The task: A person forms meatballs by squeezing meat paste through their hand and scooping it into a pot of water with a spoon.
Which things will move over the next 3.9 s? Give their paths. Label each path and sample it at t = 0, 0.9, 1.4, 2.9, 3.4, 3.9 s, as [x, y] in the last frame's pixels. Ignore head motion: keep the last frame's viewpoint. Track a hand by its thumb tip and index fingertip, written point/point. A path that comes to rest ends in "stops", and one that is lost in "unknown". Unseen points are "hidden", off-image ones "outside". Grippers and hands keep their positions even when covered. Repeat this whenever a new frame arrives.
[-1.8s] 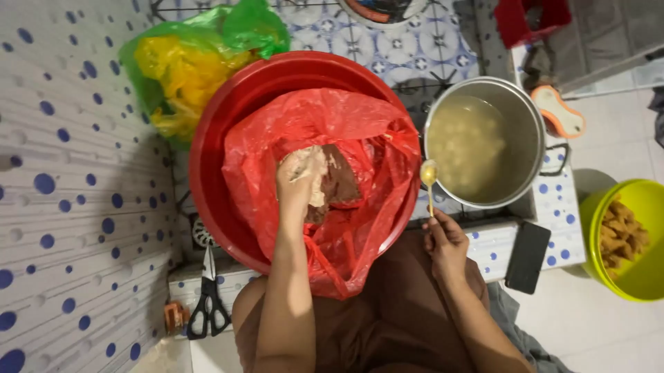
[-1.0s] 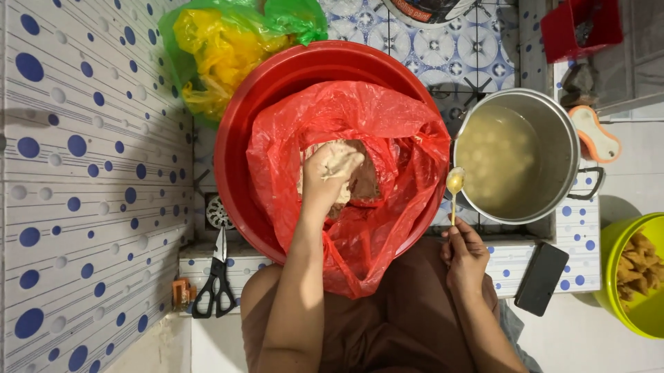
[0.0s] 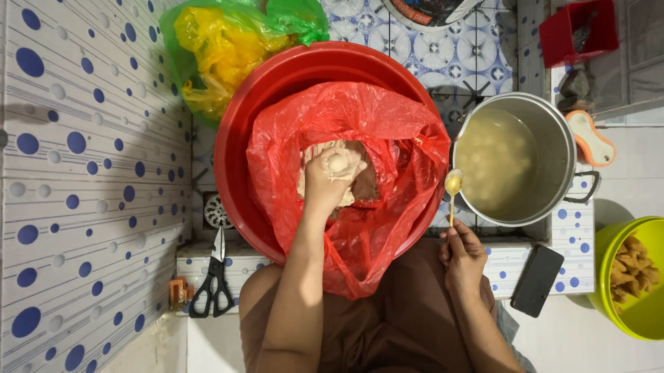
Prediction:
small gold spoon: [452, 194] [456, 197] [415, 170] [513, 166] [499, 178] [478, 208]
pale meatball: [337, 163] [337, 160] [344, 162] [503, 148] hidden hidden
left hand: [371, 169]/[353, 159] [372, 165]/[353, 165] [377, 169]/[364, 154] [361, 162]/[353, 161] [355, 173]/[342, 147] [339, 176]/[315, 152]
right hand: [453, 228]/[453, 217] [456, 231]/[456, 221] [435, 208]/[429, 195] [523, 188]/[520, 181] [506, 223]/[497, 221] [479, 243]/[479, 230]

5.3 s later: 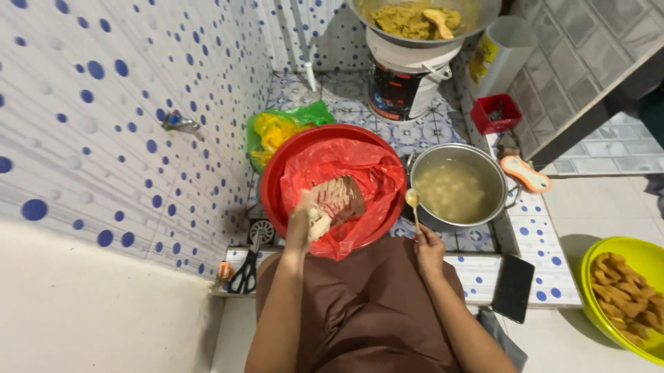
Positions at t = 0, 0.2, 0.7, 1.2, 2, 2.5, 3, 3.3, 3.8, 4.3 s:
small gold spoon: [414, 207] [418, 209] [418, 211] [415, 206] [408, 207] [352, 176] [339, 180] [343, 193] [414, 189] [471, 200]
pale meatball: hidden hidden hidden [331, 194] [331, 186] [333, 193] [335, 202] [337, 198] [408, 178] hidden
left hand: [306, 209]/[318, 204] [323, 211]/[319, 207] [303, 195]/[320, 215] [355, 193]/[345, 192] [344, 197]/[338, 189] [353, 197]/[346, 192] [349, 207]/[344, 202] [343, 213]/[343, 210] [344, 208]/[344, 209] [346, 207]/[344, 211]
right hand: [419, 231]/[418, 225] [422, 231]/[421, 225] [423, 232]/[422, 226] [422, 230]/[422, 223] [414, 232]/[415, 226] [374, 196]/[364, 187] [358, 192]/[349, 185] [359, 207]/[351, 202] [430, 204]/[424, 206] [480, 214]/[479, 213]

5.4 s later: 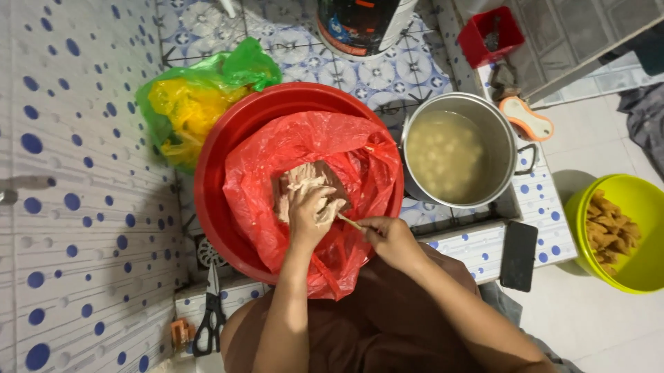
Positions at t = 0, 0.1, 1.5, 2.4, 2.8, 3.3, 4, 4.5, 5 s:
small gold spoon: [347, 220] [346, 219] [375, 210] [373, 211] [373, 211] [374, 211] [373, 211] [377, 205] [329, 200]
pale meatball: hidden hidden [299, 203] [300, 204] [300, 204] [299, 205] [302, 206] [308, 206] [313, 206]
left hand: [344, 202]/[334, 192] [338, 196]/[331, 191] [323, 198]/[310, 196] [323, 204]/[309, 201] [300, 191]/[311, 205] [323, 203]/[311, 208] [330, 205]/[316, 196] [311, 201]/[308, 203] [333, 211]/[321, 204]
right hand: [366, 233]/[358, 227] [368, 232]/[359, 227] [393, 239]/[387, 230] [392, 238]/[387, 229] [391, 239]/[387, 229] [392, 239]/[388, 229] [392, 238]/[388, 229] [396, 234]/[392, 225] [365, 219]/[350, 211]

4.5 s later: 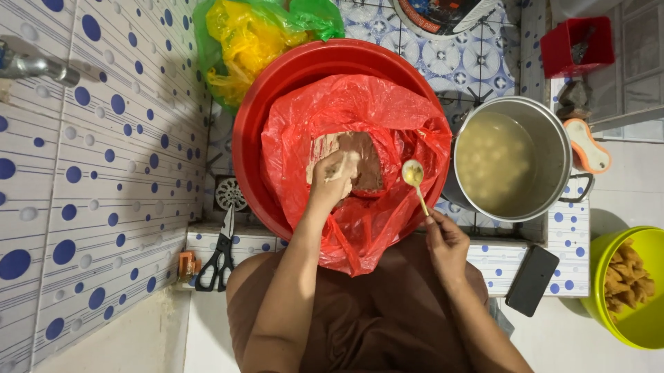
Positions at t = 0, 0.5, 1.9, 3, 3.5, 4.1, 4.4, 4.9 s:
small gold spoon: [417, 185] [378, 166] [508, 177] [376, 196] [396, 197] [403, 191] stops
pale meatball: [347, 167] [352, 168] [502, 159] hidden hidden hidden hidden hidden
left hand: [352, 163]/[348, 163] [371, 178]/[361, 168] [360, 165]/[351, 171] [353, 148]/[358, 149] [366, 156]/[356, 153] [356, 156]/[363, 157] [378, 174]/[367, 167] [365, 163]/[365, 162]
right hand: [428, 220]/[426, 210] [409, 195]/[397, 183] [519, 200]/[515, 191] [404, 218]/[394, 209] [422, 225]/[416, 217] [417, 222]/[413, 212] stops

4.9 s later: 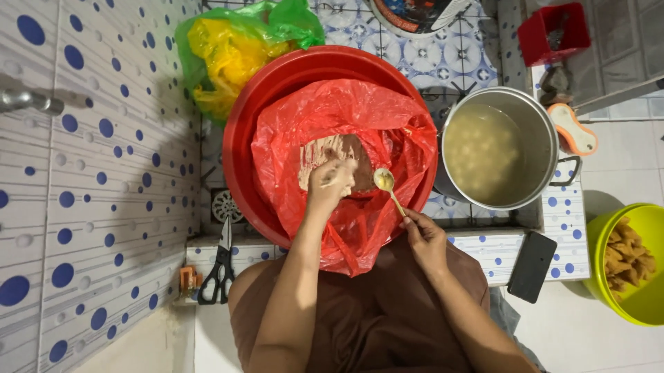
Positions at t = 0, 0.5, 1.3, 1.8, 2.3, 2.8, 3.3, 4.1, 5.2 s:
small gold spoon: [391, 192] [390, 192] [390, 192] [390, 193] [392, 191] [379, 167] [358, 168] [418, 179] [412, 183]
pale meatball: [335, 173] [335, 175] [336, 175] [338, 174] [337, 170] [343, 174] [337, 173] [404, 165] hidden
left hand: [349, 166]/[349, 165] [358, 179]/[347, 181] [358, 179]/[347, 180] [365, 178]/[354, 165] [372, 177]/[354, 178] [368, 181]/[357, 166] [358, 173]/[348, 175] [351, 179]/[351, 180] [357, 167]/[342, 177]
right hand: [406, 221]/[402, 211] [404, 222]/[401, 212] [405, 222]/[401, 212] [404, 221]/[401, 212] [408, 220]/[403, 210] [405, 197]/[398, 186] [392, 196]/[376, 187] [440, 206]/[433, 199] [440, 210]/[434, 202]

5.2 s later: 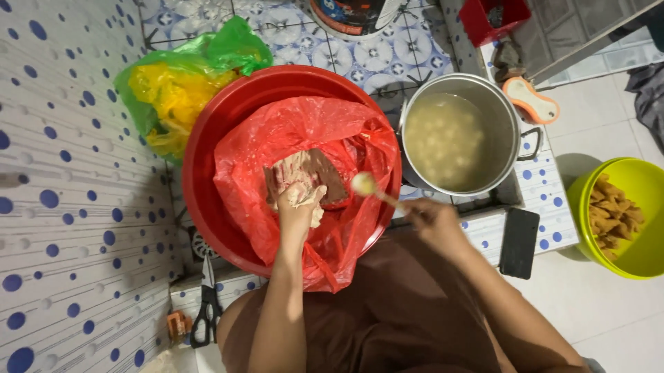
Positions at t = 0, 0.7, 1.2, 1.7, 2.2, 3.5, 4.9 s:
small gold spoon: [378, 194] [337, 218] [365, 209] [371, 203] stops
left hand: [321, 187]/[308, 200] [319, 196]/[322, 199] [297, 183]/[287, 184] [309, 190]/[314, 199] [328, 201]/[314, 201] [328, 196]/[319, 189] [338, 198]/[322, 195]
right hand: [410, 215]/[402, 209] [359, 226]/[351, 222] [390, 233]/[385, 226] [388, 231]/[382, 222] stops

